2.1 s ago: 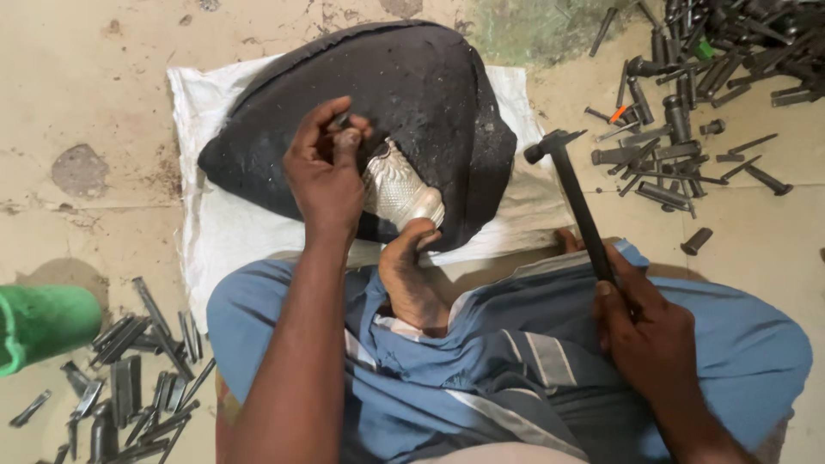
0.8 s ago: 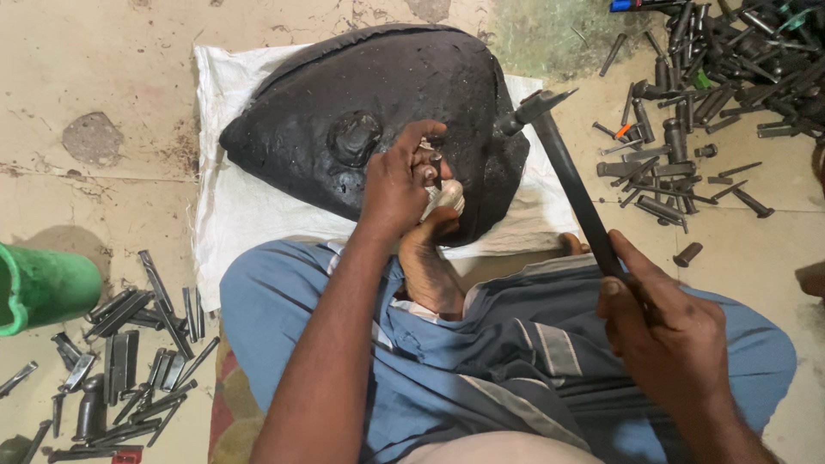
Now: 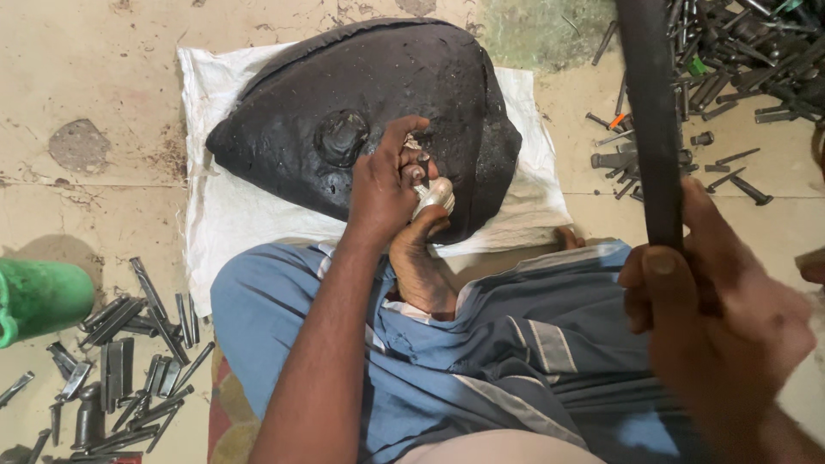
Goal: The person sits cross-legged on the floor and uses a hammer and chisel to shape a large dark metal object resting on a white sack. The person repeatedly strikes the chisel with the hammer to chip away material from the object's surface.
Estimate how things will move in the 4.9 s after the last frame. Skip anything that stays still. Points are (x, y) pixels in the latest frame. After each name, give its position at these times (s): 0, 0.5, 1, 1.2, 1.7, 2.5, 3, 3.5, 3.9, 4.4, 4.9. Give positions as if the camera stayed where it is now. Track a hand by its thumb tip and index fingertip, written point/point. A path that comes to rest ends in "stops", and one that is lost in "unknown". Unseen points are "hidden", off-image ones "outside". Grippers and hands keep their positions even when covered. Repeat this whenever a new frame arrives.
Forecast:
black-handled hammer: (652, 116) (533, 173) (571, 177) (570, 173) (733, 116) (539, 164) (555, 158) (513, 188) (517, 162) (539, 228) (520, 209)
small steel chisel: (423, 164) (422, 167) (420, 160) (419, 161) (413, 165) (399, 154) (397, 159) (395, 163) (394, 166) (362, 140) (326, 111)
embossed silver ornament: (432, 191) (432, 191) (432, 191) (432, 191) (432, 191) (432, 191) (432, 191) (432, 191) (432, 191) (380, 184) (354, 173)
left hand: (409, 168)/(423, 122) (411, 169)/(424, 126) (408, 162)/(423, 113) (408, 163)/(420, 116) (404, 167)/(413, 119) (394, 158)/(394, 103) (386, 163)/(399, 113) (383, 162)/(394, 112) (381, 166)/(393, 113) (357, 126)/(372, 64) (321, 120)/(324, 84)
right hand: (651, 251)/(663, 192) (570, 278)/(569, 221) (601, 266)/(604, 216) (601, 271)/(606, 220) (686, 252)/(695, 195) (572, 264)/(576, 216) (588, 260)/(594, 210) (538, 243)/(525, 211) (541, 260)/(538, 247) (553, 303)/(559, 259) (540, 291)/(548, 242)

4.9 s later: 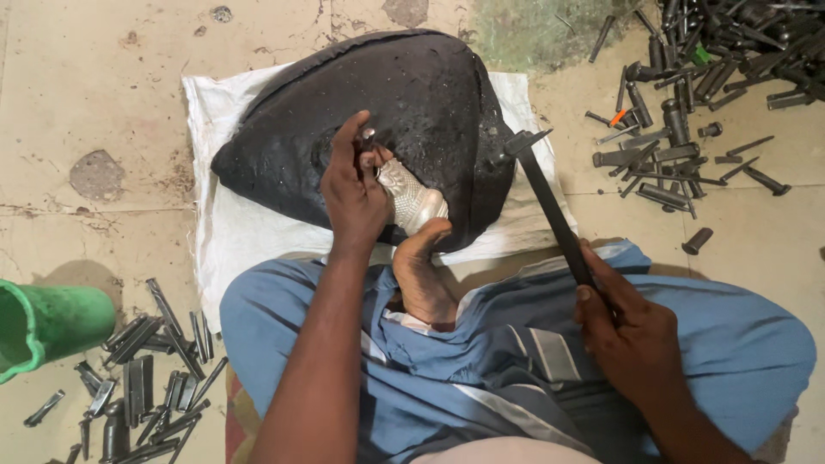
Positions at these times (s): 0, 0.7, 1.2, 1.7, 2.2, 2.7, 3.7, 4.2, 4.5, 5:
black-handled hammer: (556, 217) (584, 203) (578, 177) (574, 182) (574, 180) (540, 206) (594, 192) (624, 152) (588, 176) (538, 208)
small steel chisel: (369, 137) (431, 177) (442, 177) (447, 179) (449, 180) (452, 181) (449, 174) (449, 178) (451, 178) (453, 184)
embossed silver ornament: (409, 196) (463, 209) stops
left hand: (364, 145)/(366, 113) (420, 182)/(432, 150) (433, 182)/(445, 144) (449, 187)/(443, 140) (439, 183)/(443, 138) (441, 182)/(441, 137) (439, 179)/(446, 126) stops
right hand: (580, 294)/(585, 247) (615, 283)/(619, 238) (624, 266)/(626, 213) (620, 261)/(620, 207) (631, 266)/(633, 212) (595, 285)/(589, 235) (631, 281)/(642, 227) (670, 261)/(681, 212) (589, 254)/(585, 194) (584, 282)/(581, 233)

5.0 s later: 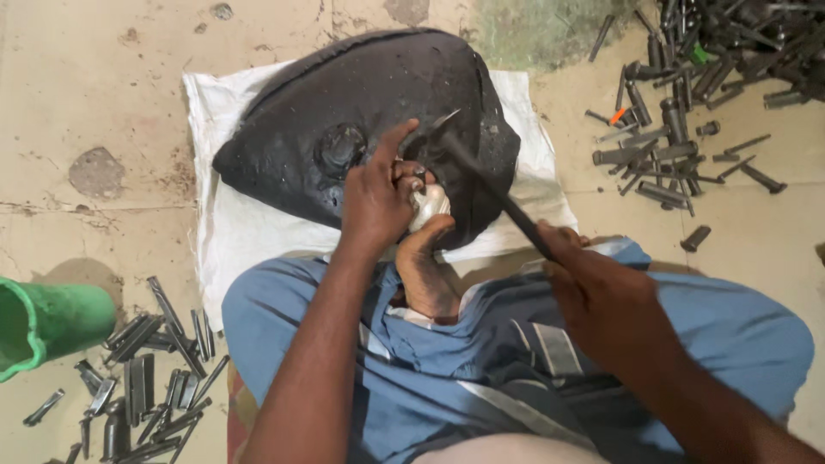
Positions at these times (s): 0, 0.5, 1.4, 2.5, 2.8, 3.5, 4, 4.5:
black-handled hammer: (503, 200) (552, 178) (649, 99) (538, 190) (573, 198) (563, 226) (570, 222) (567, 217)
small steel chisel: (420, 177) (416, 163) (416, 168) (415, 171) (353, 113) (365, 125) (371, 146) (415, 177)
embossed silver ornament: (427, 202) (427, 202) (427, 202) (427, 202) (406, 196) (412, 188) (401, 190) (418, 207)
left hand: (410, 175)/(409, 121) (404, 169)/(409, 115) (406, 173)/(407, 120) (406, 173)/(409, 117) (359, 129)/(338, 72) (364, 132)/(342, 90) (374, 157)/(376, 120) (407, 180)/(408, 143)
right hand: (548, 275)/(545, 225) (586, 263)/(594, 211) (677, 227)/(685, 159) (574, 249)/(571, 215) (600, 277)/(607, 239) (591, 298)/(594, 261) stops

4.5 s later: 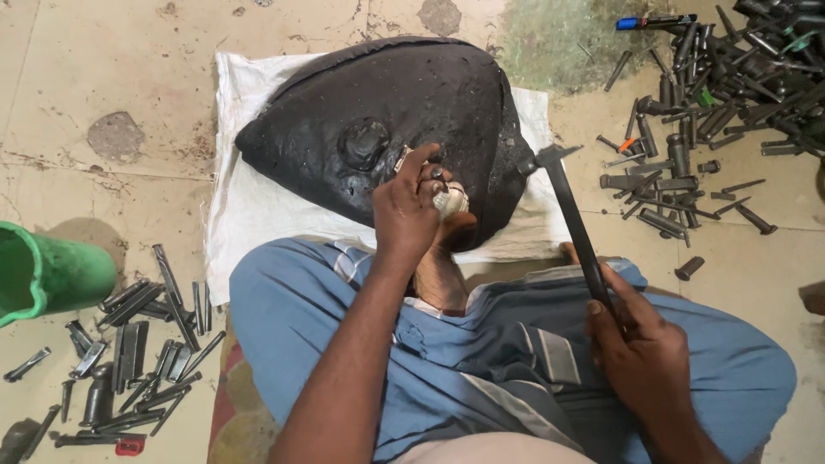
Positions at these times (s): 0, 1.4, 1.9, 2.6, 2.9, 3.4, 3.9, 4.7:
black-handled hammer: (577, 232) (525, 233) (546, 221) (589, 178) (691, 159) (542, 220) (537, 236) (538, 236)
small steel chisel: (437, 178) (437, 185) (432, 174) (431, 179) (430, 179) (432, 182) (419, 174) (410, 188)
left hand: (429, 180)/(435, 145) (430, 186)/(426, 143) (424, 175)/(423, 135) (422, 182)/(424, 140) (421, 181)/(422, 138) (421, 186)/(423, 140) (405, 176)/(406, 127) (407, 190)/(399, 150)
right hand: (592, 310)/(601, 271) (563, 296)/(568, 256) (574, 308)/(578, 258) (617, 288)/(630, 234) (643, 287)/(673, 226) (550, 288)/(549, 230) (557, 295)/(564, 251) (564, 305)/(571, 261)

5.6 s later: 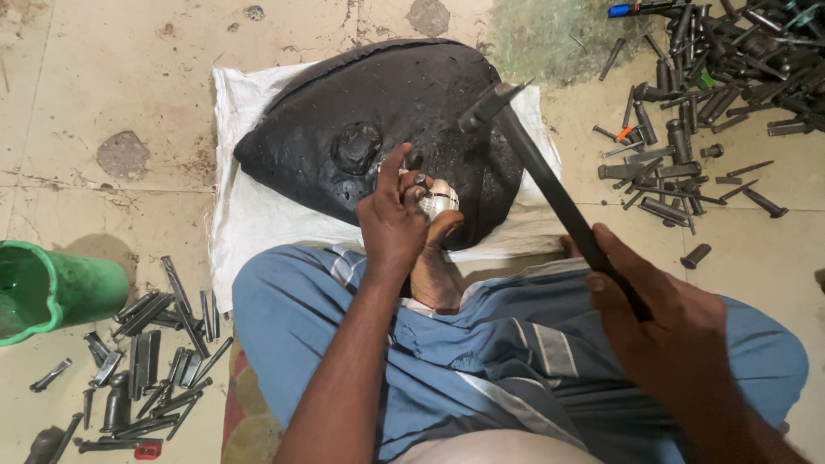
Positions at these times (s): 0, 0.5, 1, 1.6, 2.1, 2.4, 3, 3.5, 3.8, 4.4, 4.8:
black-handled hammer: (552, 191) (504, 209) (561, 199) (577, 179) (610, 157) (573, 200) (535, 224) (558, 180) (527, 219) (555, 208) (541, 188)
small steel chisel: (420, 182) (424, 183) (407, 175) (425, 176) (418, 169) (434, 173) (436, 175) (431, 176) (436, 175) (411, 169) (409, 176)
left hand: (414, 184)/(404, 143) (419, 186)/(405, 145) (403, 180)/(388, 138) (419, 180)/(408, 131) (419, 175)/(412, 136) (429, 185)/(437, 145) (420, 183)/(444, 145) (421, 185)/(437, 139) (421, 183)/(446, 134) (405, 181)/(405, 132) (407, 188)/(398, 139)
right hand: (597, 283)/(605, 233) (562, 293)/(549, 248) (593, 286)/(604, 239) (608, 266)/(626, 218) (627, 267)/(647, 210) (594, 293)/(604, 245) (559, 297)/(568, 251) (579, 268)/(592, 221) (554, 288)/(563, 242) (579, 290)/(588, 247) (581, 266)/(590, 219)

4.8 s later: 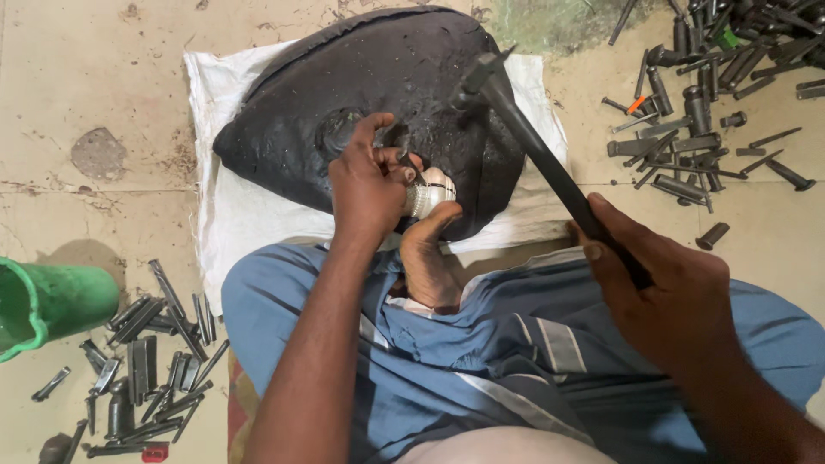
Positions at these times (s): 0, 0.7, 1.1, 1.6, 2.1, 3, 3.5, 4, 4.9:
black-handled hammer: (548, 168) (486, 185) (504, 177) (570, 165) (551, 170) (770, 79) (553, 177) (514, 200) (563, 170)
small steel chisel: (405, 159) (411, 163) (410, 162) (395, 169) (398, 164) (403, 166) (413, 164) (424, 162) (390, 161)
left hand: (404, 171)/(392, 120) (401, 167)/(384, 111) (403, 172)/(385, 112) (393, 179)/(374, 127) (399, 174)/(377, 127) (401, 174)/(378, 126) (421, 172)/(436, 122) (419, 178)/(427, 118) (394, 174)/(383, 129)
right hand: (592, 250)/(601, 200) (541, 252)/(514, 183) (565, 258)/(549, 203) (619, 267)/(631, 214) (609, 266)/(615, 210) (735, 202)/(717, 197) (594, 267)/(601, 217) (561, 268)/(559, 224) (605, 257)/(611, 207)

